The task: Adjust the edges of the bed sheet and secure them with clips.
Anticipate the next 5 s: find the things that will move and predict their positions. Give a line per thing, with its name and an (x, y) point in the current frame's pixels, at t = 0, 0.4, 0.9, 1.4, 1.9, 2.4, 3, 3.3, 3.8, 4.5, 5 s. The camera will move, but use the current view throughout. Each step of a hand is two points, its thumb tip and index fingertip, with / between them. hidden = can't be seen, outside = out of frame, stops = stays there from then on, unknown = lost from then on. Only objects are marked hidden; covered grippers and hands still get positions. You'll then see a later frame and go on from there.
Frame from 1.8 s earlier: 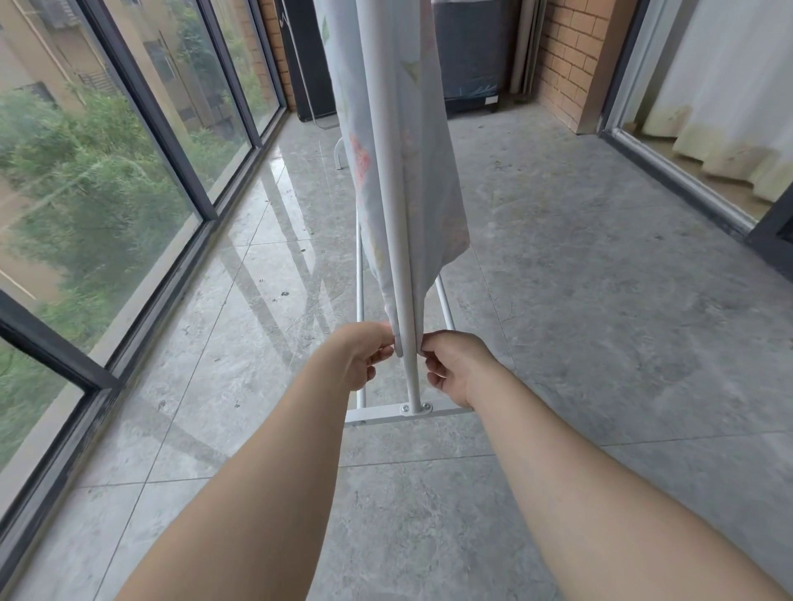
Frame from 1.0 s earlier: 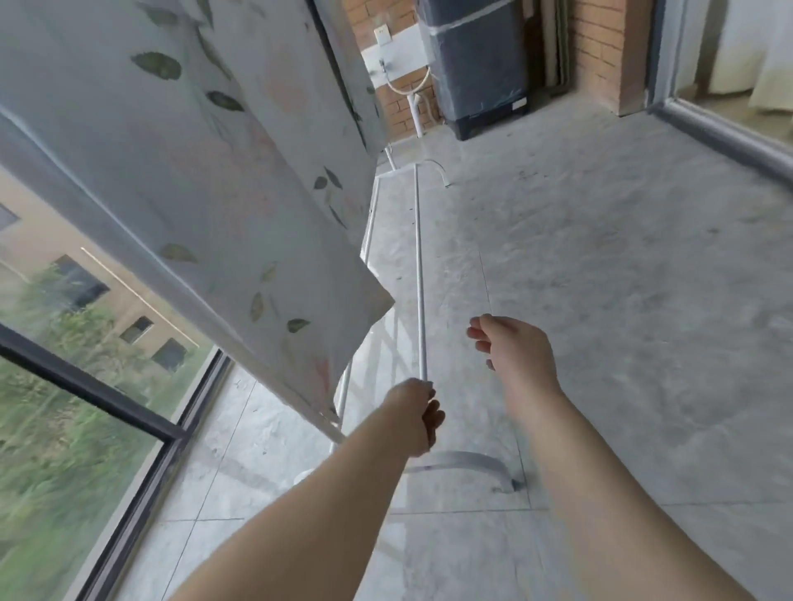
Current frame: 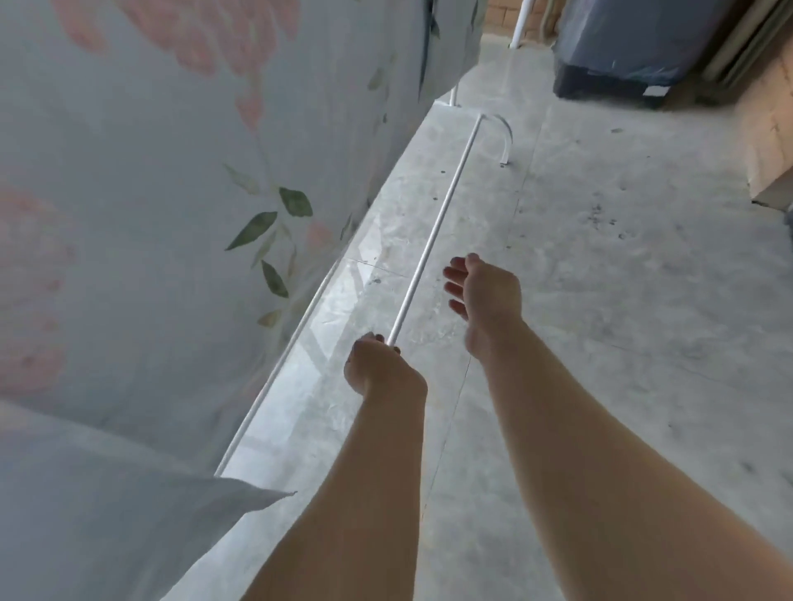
floral bed sheet: (186, 211) (215, 209) (175, 226) (168, 221) (157, 224) (151, 202) (292, 97) (281, 73) (355, 94) (348, 70) (340, 43)
left hand: (374, 343)/(381, 332) (316, 322)/(294, 320) (320, 341)/(303, 342) (296, 318)/(280, 325) (282, 319)/(269, 328) (293, 312)/(293, 316) (405, 215)/(403, 213) (404, 183)/(396, 183) (422, 150)/(420, 146) (398, 113)/(393, 108) (406, 111)/(399, 112)
right hand: (469, 262)/(446, 267) (344, 236)/(327, 231) (336, 224)/(333, 222) (335, 213)/(329, 213) (361, 219)/(350, 219) (352, 222)/(344, 227) (432, 170)/(416, 174) (447, 158)/(430, 162) (455, 158)/(439, 170) (440, 51)/(418, 63) (425, 50)/(403, 63)

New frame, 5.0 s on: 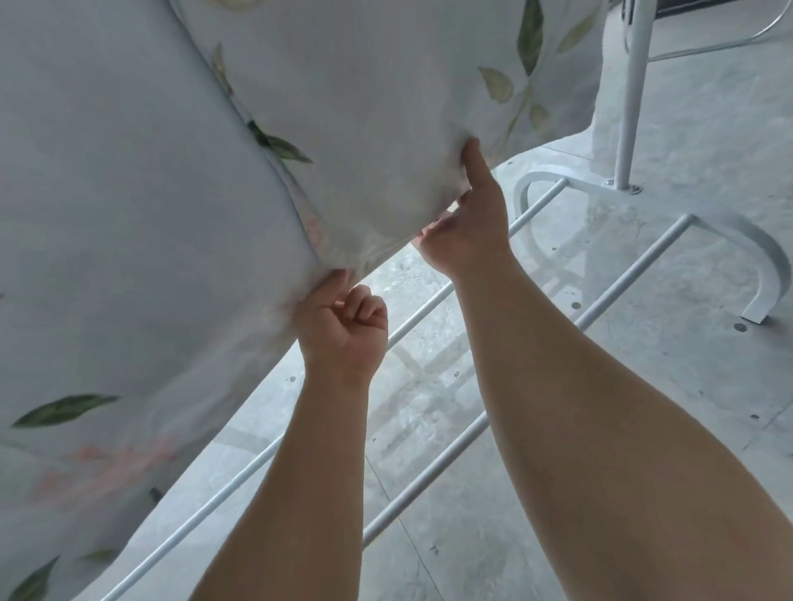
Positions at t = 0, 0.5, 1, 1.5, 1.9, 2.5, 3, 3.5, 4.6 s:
floral bed sheet: (211, 174) (205, 163) (180, 138) (212, 84) (206, 61) (220, 67) (230, 62) (236, 91) (233, 94)
left hand: (360, 279)/(333, 286) (350, 257)/(354, 259) (356, 254)/(354, 254) (469, 191)/(451, 208) (470, 192)/(459, 199) (451, 205)/(444, 206) (446, 231)/(431, 223) (390, 254)/(387, 249) (401, 255)/(390, 267)
right hand: (451, 134)/(428, 154) (475, 161)/(455, 167) (473, 162)/(455, 171) (625, 65)/(576, 101) (609, 105)/(587, 115) (628, 96)/(623, 87) (630, 98)/(620, 104) (657, 83)/(640, 86) (609, 99)/(591, 95)

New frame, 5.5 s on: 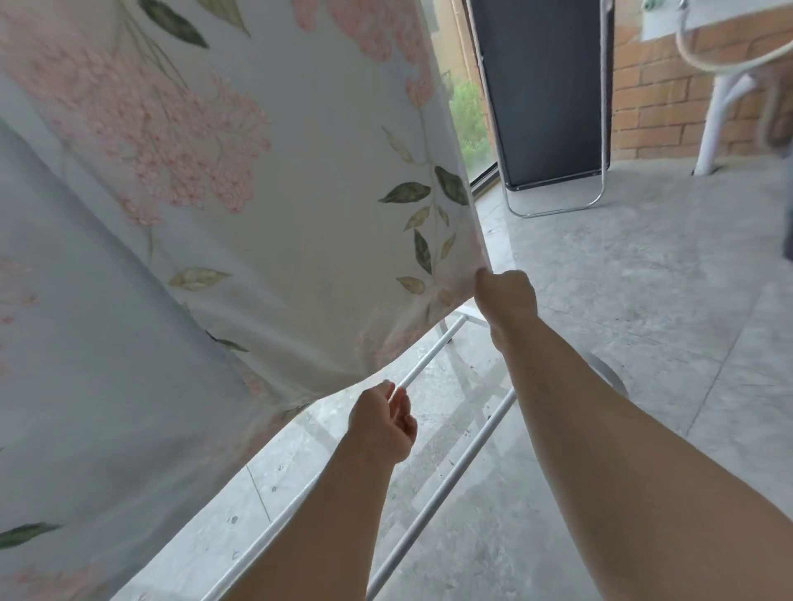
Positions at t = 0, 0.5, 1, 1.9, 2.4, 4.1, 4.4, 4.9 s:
floral bed sheet: (186, 248) outside outside outside outside outside outside outside
left hand: (400, 384)/(405, 383) (463, 156)/(473, 156) unknown
right hand: (486, 274)/(491, 283) outside unknown

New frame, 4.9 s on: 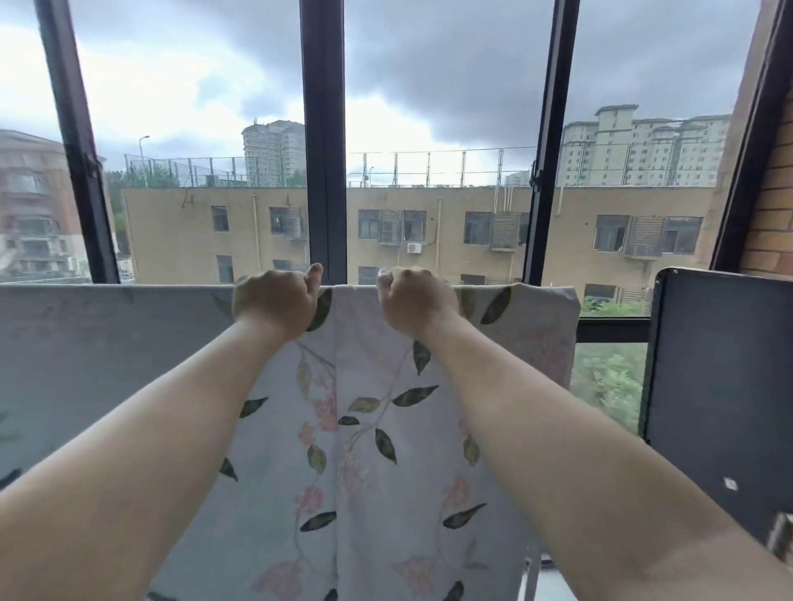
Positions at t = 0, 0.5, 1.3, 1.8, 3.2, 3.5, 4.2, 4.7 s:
floral bed sheet: (297, 459) (213, 460) outside outside outside outside outside outside
left hand: (321, 268)/(300, 290) (168, 271)/(166, 296) outside outside outside outside outside outside
right hand: (392, 273)/(398, 294) (263, 282)/(290, 307) (26, 271)/(43, 293) outside unknown

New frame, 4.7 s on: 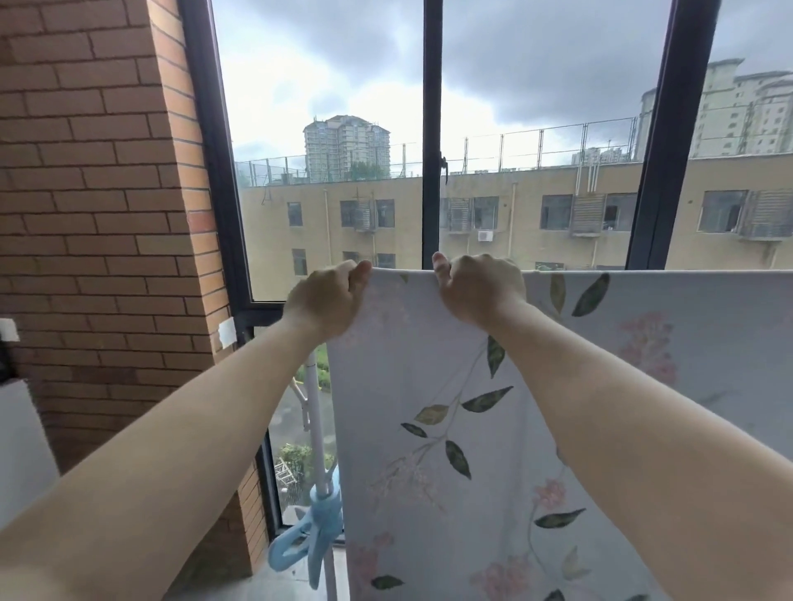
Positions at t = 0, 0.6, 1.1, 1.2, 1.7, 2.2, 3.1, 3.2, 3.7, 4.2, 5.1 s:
floral bed sheet: (570, 459) (563, 487) (537, 474) (531, 471) (522, 464) (512, 473) (573, 531) (573, 531) (573, 531) (616, 506) (587, 452)
large light blue clip: (301, 540) (301, 540) (301, 535) (301, 537) (303, 543) (281, 544) (332, 471) (368, 454) (513, 395) (534, 287) (490, 254)
left hand: (365, 261)/(352, 290) (264, 470)/(257, 482) (319, 566)/(271, 546) (312, 564)/(274, 549) (296, 568)/(276, 573) (271, 556)/(249, 569) (353, 390)/(356, 371) (381, 383)/(384, 382) (514, 353)/(508, 327) (429, 263)/(427, 267) (417, 266)/(404, 286)
right hand: (439, 252)/(458, 290) (360, 398)/(366, 418) (343, 512)/(346, 550) (344, 517)/(345, 555) (341, 528)/(339, 562) (330, 532)/(326, 570) (326, 483)/(331, 503) (362, 470)/(364, 483) (576, 392)/(523, 394) (585, 239)/(582, 260) (476, 210)/(478, 216)

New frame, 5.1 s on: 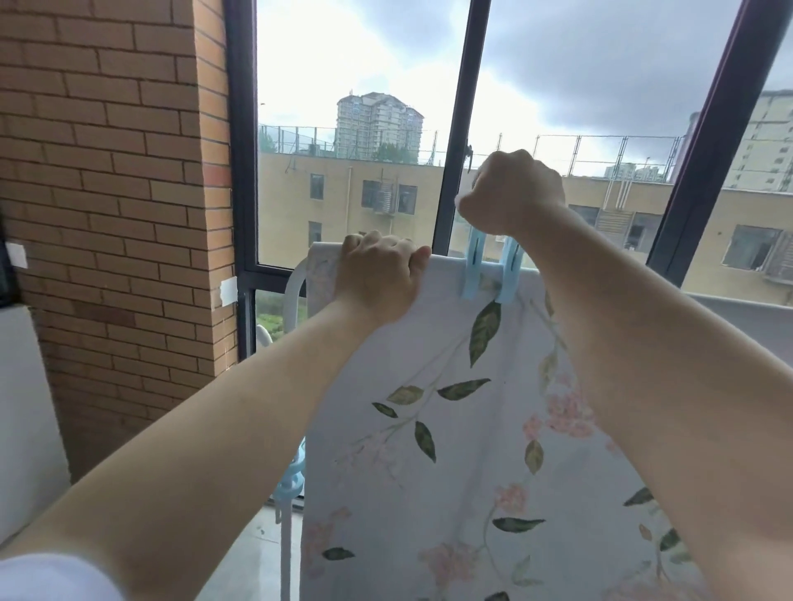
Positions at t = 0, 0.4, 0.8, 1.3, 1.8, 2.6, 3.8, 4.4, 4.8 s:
floral bed sheet: (558, 459) (537, 463) (537, 463) (504, 462) (523, 452) (509, 440) (584, 498) (596, 509) (591, 513)
large light blue clip: (291, 477) (291, 477) (291, 477) (291, 477) (313, 470) (307, 490) (380, 595) (388, 585) (405, 579)
left hand: (417, 246)/(402, 265) (412, 261)/(410, 253) (260, 405)/(261, 401) (305, 460)/(278, 435) (303, 471)/(296, 448) (286, 469)/(294, 442) (330, 473)/(323, 436) (338, 473)/(347, 446) (343, 456)/(352, 439)
right hand: (487, 197)/(488, 202) (423, 191)/(436, 211) (341, 377)/(368, 410) (310, 466)/(309, 436) (339, 470)/(348, 434) (292, 529)/(325, 483) outside/(411, 581) outside/(418, 574) outside/(433, 566)

